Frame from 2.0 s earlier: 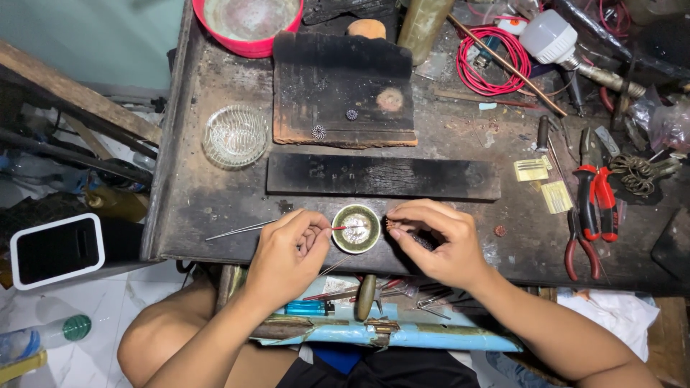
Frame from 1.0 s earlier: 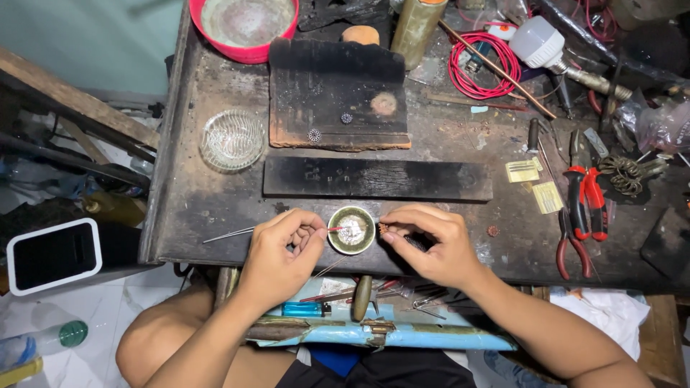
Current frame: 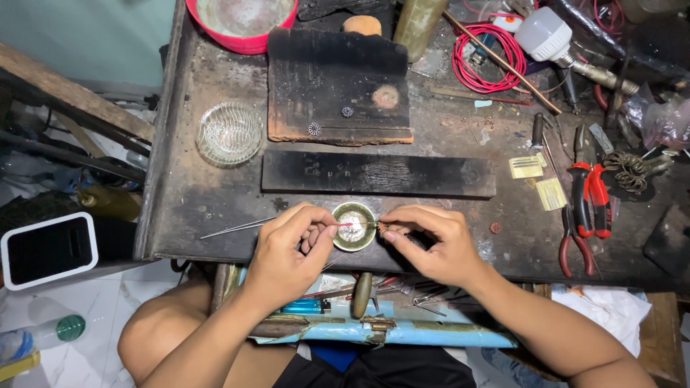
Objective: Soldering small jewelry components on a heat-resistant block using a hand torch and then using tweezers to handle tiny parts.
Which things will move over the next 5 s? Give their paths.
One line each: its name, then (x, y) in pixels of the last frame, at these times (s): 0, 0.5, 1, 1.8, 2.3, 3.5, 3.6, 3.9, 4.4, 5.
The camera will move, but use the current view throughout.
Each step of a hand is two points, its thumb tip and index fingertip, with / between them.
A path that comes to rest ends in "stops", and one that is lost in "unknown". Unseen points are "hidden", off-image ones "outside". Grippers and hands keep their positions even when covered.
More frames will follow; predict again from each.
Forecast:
left hand: (331, 226)/(334, 227) (331, 227)/(335, 227) (332, 227)/(335, 228) (331, 227)/(335, 227) (332, 229)/(336, 228) (320, 225)/(322, 227) (321, 224)/(323, 227) (321, 226)/(323, 228) (317, 223)/(321, 227) (321, 227)/(325, 227)

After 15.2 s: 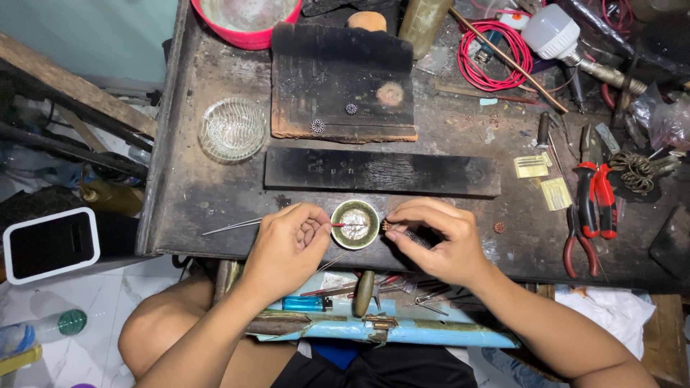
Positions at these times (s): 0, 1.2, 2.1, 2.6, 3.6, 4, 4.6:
thin red-handled pick: (341, 225) (308, 199) (302, 207) (349, 222) stops
left hand: (323, 227)/(326, 227) (286, 205)/(294, 200) (281, 214)/(288, 208) (332, 225)/(336, 221) stops

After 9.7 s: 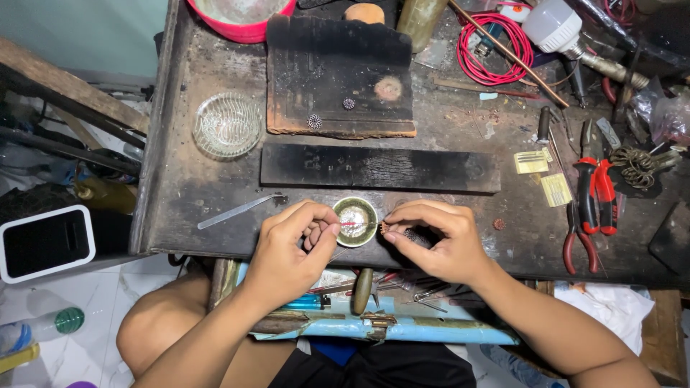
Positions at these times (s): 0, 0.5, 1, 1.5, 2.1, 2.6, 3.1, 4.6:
thin red-handled pick: (350, 224) (351, 224) (351, 223) (351, 224) (351, 224) (339, 219) stops
left hand: (335, 224)/(336, 227) (335, 224)/(337, 225) (335, 223)/(336, 224) (335, 224)/(337, 225) (335, 225)/(337, 226) (322, 219)/(326, 223) stops

